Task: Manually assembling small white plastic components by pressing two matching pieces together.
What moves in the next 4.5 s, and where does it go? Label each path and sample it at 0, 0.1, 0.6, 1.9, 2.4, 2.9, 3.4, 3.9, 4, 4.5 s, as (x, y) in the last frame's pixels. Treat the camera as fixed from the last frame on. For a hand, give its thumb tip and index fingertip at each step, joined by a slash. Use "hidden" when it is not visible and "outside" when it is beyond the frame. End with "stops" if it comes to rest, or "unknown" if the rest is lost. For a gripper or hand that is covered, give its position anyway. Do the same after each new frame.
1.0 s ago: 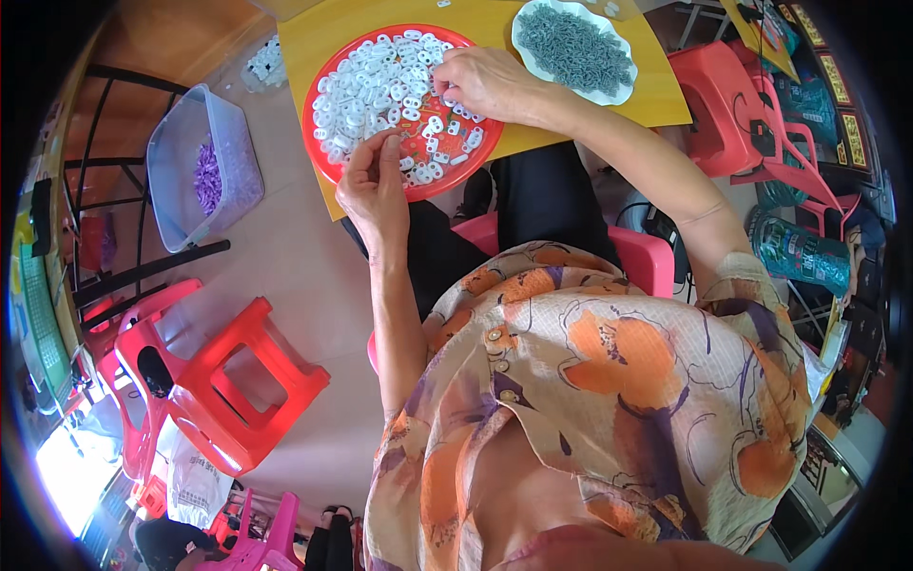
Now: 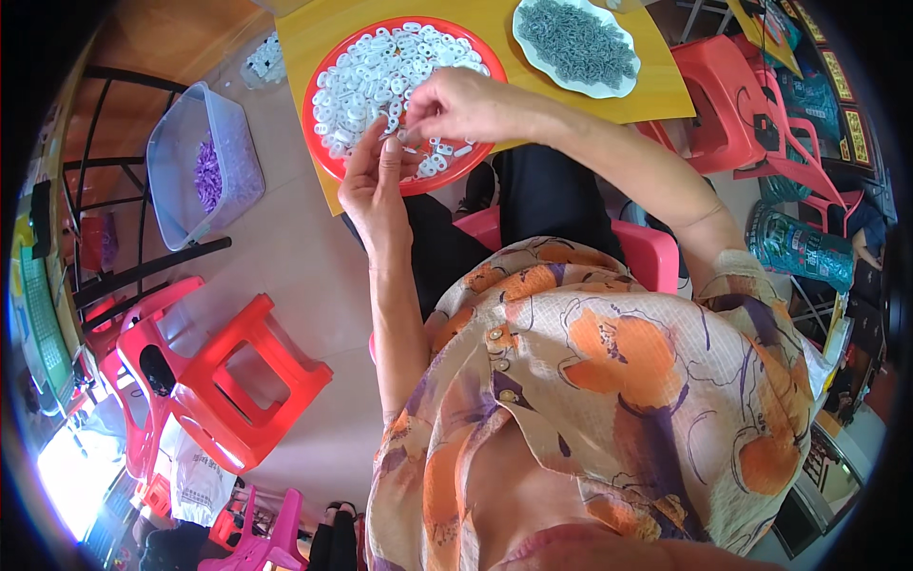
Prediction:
small white plastic piece: (401, 134) (393, 135) (361, 138) (370, 137) (367, 136) (372, 132) (379, 130) (387, 129) (387, 129) (397, 132)
left hand: (392, 152)/(395, 142) (385, 153)/(387, 141) (358, 155)/(366, 149) (365, 157)/(363, 145) (362, 156)/(360, 146) (368, 155)/(365, 143) (376, 153)/(373, 143) (382, 150)/(380, 145) (383, 149)/(381, 144) (397, 148)/(395, 142)
right hand: (414, 139)/(423, 130) (405, 158)/(411, 152) (432, 113)/(433, 107) (433, 111)/(435, 104) (458, 138)/(467, 129) (454, 138)/(459, 130) (405, 133)/(398, 122) (404, 135)/(393, 124) (404, 134)/(392, 123) (412, 135)/(407, 117)

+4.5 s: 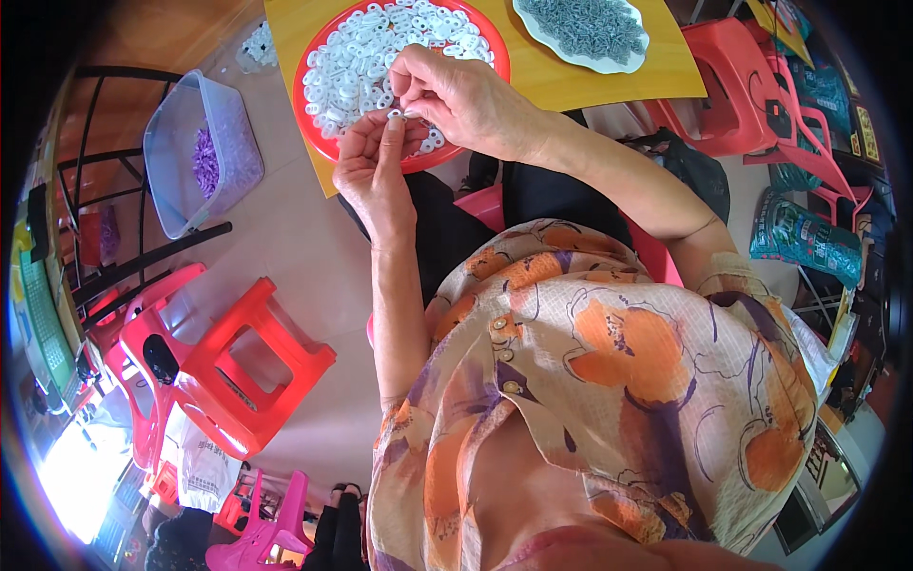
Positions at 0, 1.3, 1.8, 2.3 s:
right hand: (411, 118)/(404, 100) (420, 120)/(418, 111) (421, 130)/(428, 126) (421, 88)/(418, 80)

